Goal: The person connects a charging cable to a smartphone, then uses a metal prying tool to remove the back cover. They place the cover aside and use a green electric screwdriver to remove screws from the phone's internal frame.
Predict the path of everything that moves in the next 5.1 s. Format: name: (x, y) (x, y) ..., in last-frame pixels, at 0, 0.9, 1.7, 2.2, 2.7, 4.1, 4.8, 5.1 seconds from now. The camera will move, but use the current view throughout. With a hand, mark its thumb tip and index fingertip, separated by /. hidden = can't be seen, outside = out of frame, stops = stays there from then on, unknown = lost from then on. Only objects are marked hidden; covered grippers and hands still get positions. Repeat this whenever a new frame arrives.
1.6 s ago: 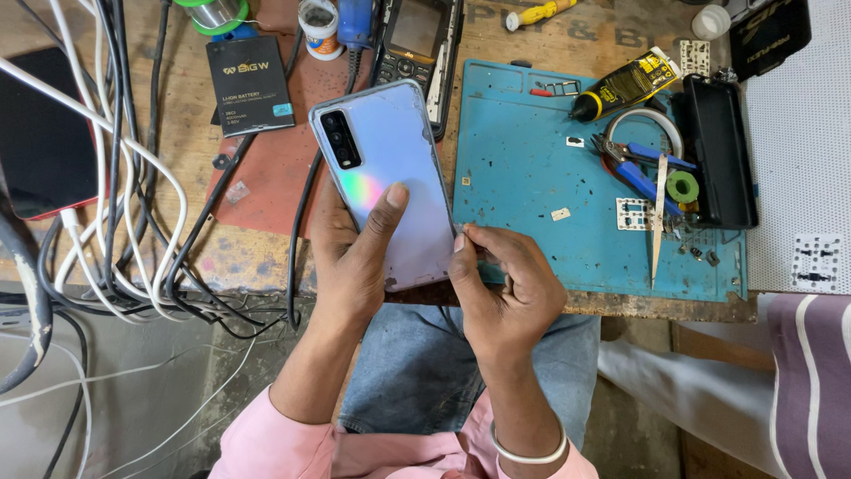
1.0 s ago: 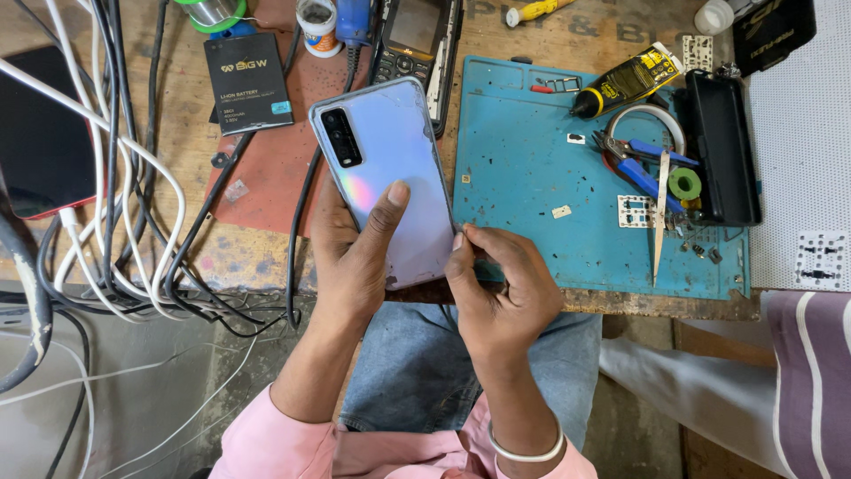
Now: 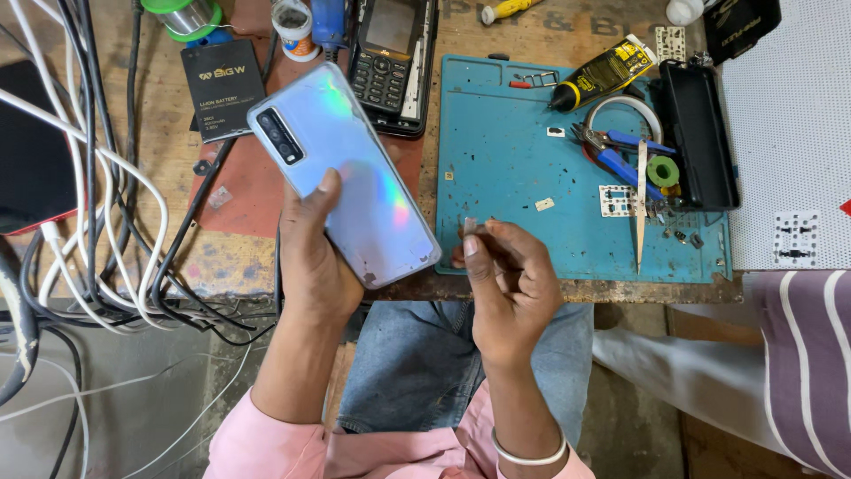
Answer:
light blue Vivo smartphone: (344, 176) (318, 180) (309, 182) (290, 198) (293, 208) (405, 267) (408, 266) (412, 267)
thin metal razor blade: (471, 228) (452, 242) (434, 236) (434, 239) (416, 255) (494, 212) stops
left hand: (324, 173)/(341, 139) (227, 176)/(305, 130) (206, 198)/(305, 143) (173, 214)/(267, 147) (259, 206)/(287, 160) (335, 234)/(429, 229) (345, 243)/(425, 230) (349, 256)/(428, 236)
right hand: (473, 246)/(487, 228) (454, 256)/(457, 237) (437, 248)/(448, 230) (441, 254)/(448, 227) (415, 266)/(419, 250) (503, 236)/(513, 212) (492, 232)/(508, 213) (490, 229)/(511, 211)

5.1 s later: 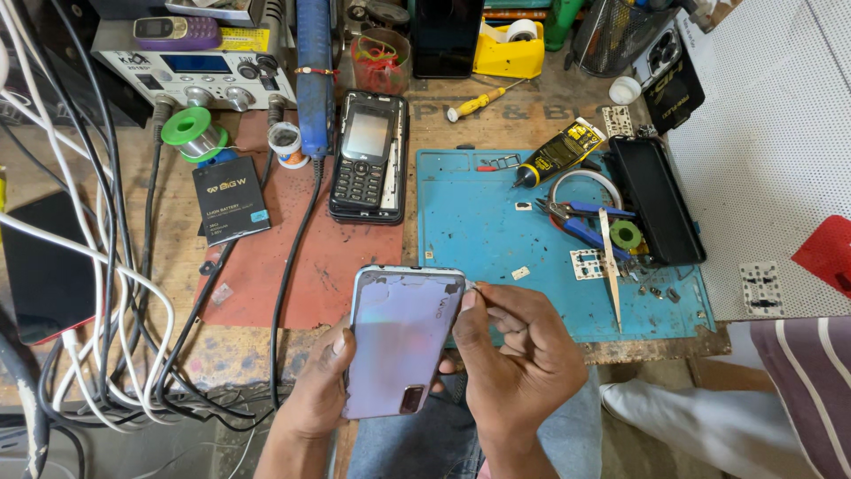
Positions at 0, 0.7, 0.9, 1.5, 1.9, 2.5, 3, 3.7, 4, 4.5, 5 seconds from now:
light blue Vivo smartphone: (403, 341) (407, 341) (405, 341) (403, 344) (380, 329) (370, 313) (399, 322) (412, 325) (419, 336) (410, 333) (407, 335)
thin metal razor blade: (472, 286) (475, 281) (478, 286) (474, 290) (465, 283) (480, 306) (491, 326) (450, 341) (458, 359) (532, 381) hidden
left hand: (340, 337)/(419, 307) (361, 339)/(422, 314) (360, 337)/(424, 315) (351, 328)/(430, 320) (322, 311)/(407, 294) (332, 300)/(377, 263) (411, 332)/(366, 258) (430, 358)/(427, 347) (432, 370)/(433, 360) (422, 354)/(427, 324) (407, 333)/(425, 320)
right hand: (469, 301)/(487, 282) (476, 296)/(490, 276) (482, 301)/(489, 280) (484, 302)/(486, 285) (472, 298)/(472, 284) (489, 319)/(487, 303) (489, 334)/(481, 318) (454, 352)/(456, 330) (462, 374)/(457, 356) (533, 392)/(538, 369) (535, 393)/(536, 366)

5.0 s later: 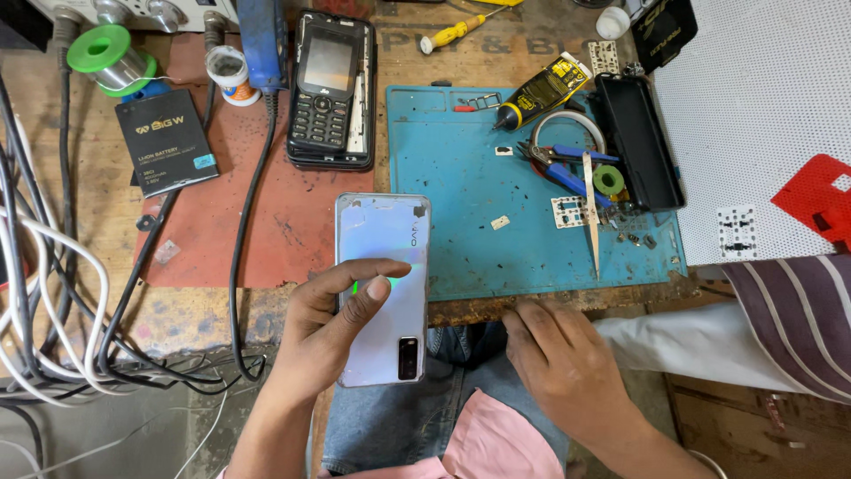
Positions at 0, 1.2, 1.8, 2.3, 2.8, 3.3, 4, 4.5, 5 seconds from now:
light blue Vivo smartphone: (382, 289) (391, 285) (381, 288) (358, 254) (364, 260) (365, 266) (375, 271) (378, 272) (371, 269)
thin metal razor blade: hidden (462, 326) (466, 307) (433, 262) (434, 240) (424, 245) (436, 235) (432, 238) (426, 247)
left hand: (381, 286)/(399, 272) (408, 316)/(408, 300) (394, 300)/(361, 235) (356, 258)/(344, 217) (372, 266)/(357, 229) (380, 278)/(362, 245) (384, 275)/(368, 239) (386, 277)/(367, 241) (384, 277)/(366, 246)
right hand: (511, 341)/(513, 314) (472, 338)/(466, 319) (457, 314)/(460, 295) (441, 277)/(450, 250) (429, 254)/(447, 234) (418, 253)/(435, 243) (438, 249)/(445, 229) (435, 249)/(441, 239) (424, 257)/(435, 243)

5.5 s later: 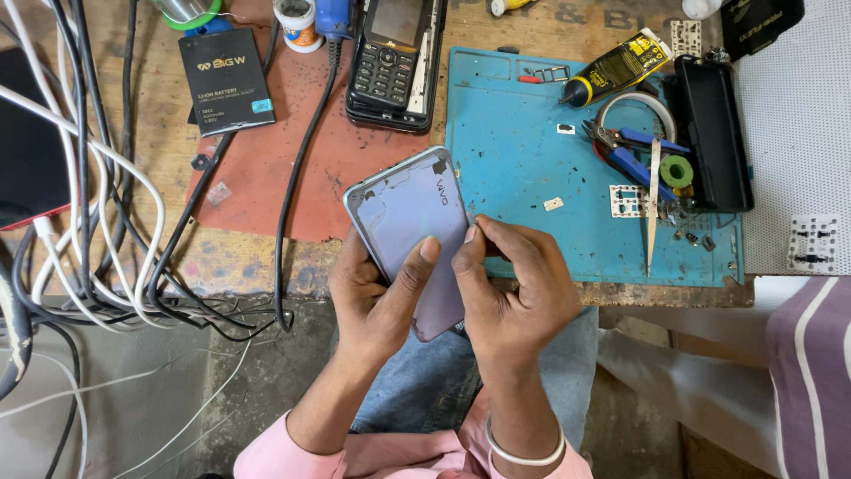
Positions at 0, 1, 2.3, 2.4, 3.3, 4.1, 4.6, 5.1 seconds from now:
light blue Vivo smartphone: (415, 239) (418, 250) (419, 250) (419, 251) (424, 260) (413, 253) stops
thin metal razor blade: (475, 222) hidden (477, 224) (478, 224) (547, 209) (554, 211) (498, 234) (486, 235)
right hand: (469, 236)/(485, 219) (471, 238)/(481, 221) (484, 240)/(485, 220) (485, 240)/(486, 222) (535, 227)/(540, 210) (548, 224)/(560, 199) (501, 250)/(510, 229) (482, 248)/(502, 231)

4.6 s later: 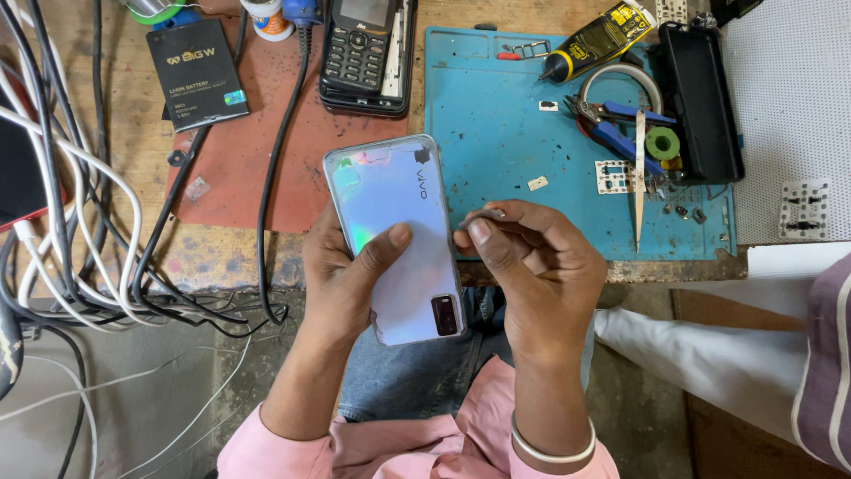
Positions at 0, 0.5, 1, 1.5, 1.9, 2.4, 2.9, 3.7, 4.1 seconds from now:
light blue Vivo smartphone: (396, 238) (396, 240) (395, 239) (404, 241) (409, 243) (411, 243) (410, 245) (407, 243) (418, 245)
thin metal razor blade: (481, 216) (469, 217) (456, 217) (460, 220) (475, 219) (481, 215) (477, 224) (484, 216) (488, 218)
left hand: (401, 230)/(394, 194) (411, 239)/(391, 200) (414, 245)/(390, 209) (418, 245)/(397, 203) (422, 241)/(409, 196) (421, 233)/(415, 190) (419, 237)/(416, 197) (418, 234)/(412, 188) (429, 238)/(421, 197)
right hand: (485, 232)/(494, 210) (466, 231)/(485, 213) (456, 229)/(475, 221) (463, 229)/(478, 216) (476, 225)/(487, 212) (482, 229)/(487, 207) (476, 235)/(480, 217) (479, 228)/(483, 211) (488, 231)/(492, 212)

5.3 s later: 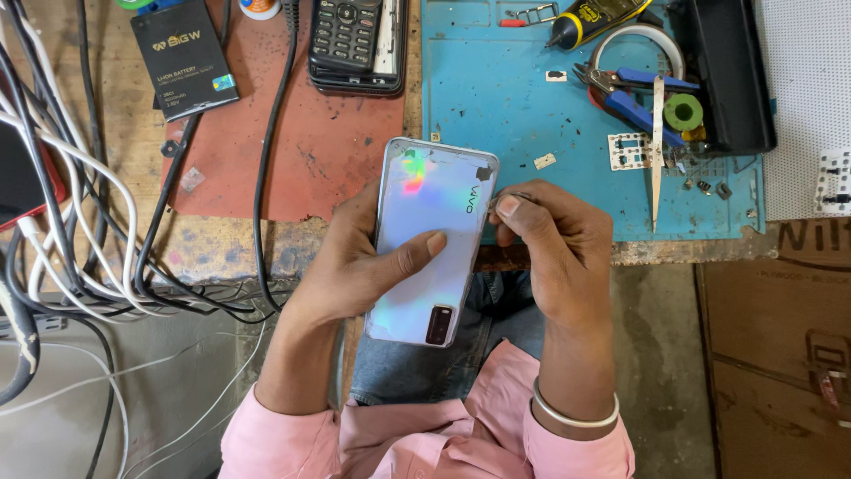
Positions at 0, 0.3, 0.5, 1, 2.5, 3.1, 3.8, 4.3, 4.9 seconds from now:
light blue Vivo smartphone: (429, 241) (430, 244) (427, 242) (433, 239) (406, 217) (406, 217) (412, 230) (408, 224) (412, 230)
thin metal razor blade: (509, 197) (513, 198) (510, 195) (519, 193) (473, 136) (473, 137) (488, 160) (482, 155) (523, 131)
metal tweezers: (657, 152) (657, 152) (657, 152) (657, 152) (548, 236) (545, 241) (566, 223) (553, 192) (554, 209)
left hand: (438, 241)/(436, 192) (439, 246)/(440, 198) (439, 240)/(437, 190) (443, 240)/(439, 189) (419, 207)/(402, 163) (420, 209)/(401, 163) (426, 228)/(414, 178) (419, 217)/(405, 171) (419, 215)/(415, 169)
right hand: (513, 199)/(496, 209) (513, 203)/(496, 215) (507, 200)/(500, 202) (506, 195)/(501, 207) (500, 205)/(502, 187) (489, 207)/(498, 184) (516, 206)/(509, 191) (509, 200)/(534, 141) (546, 122)/(537, 126)

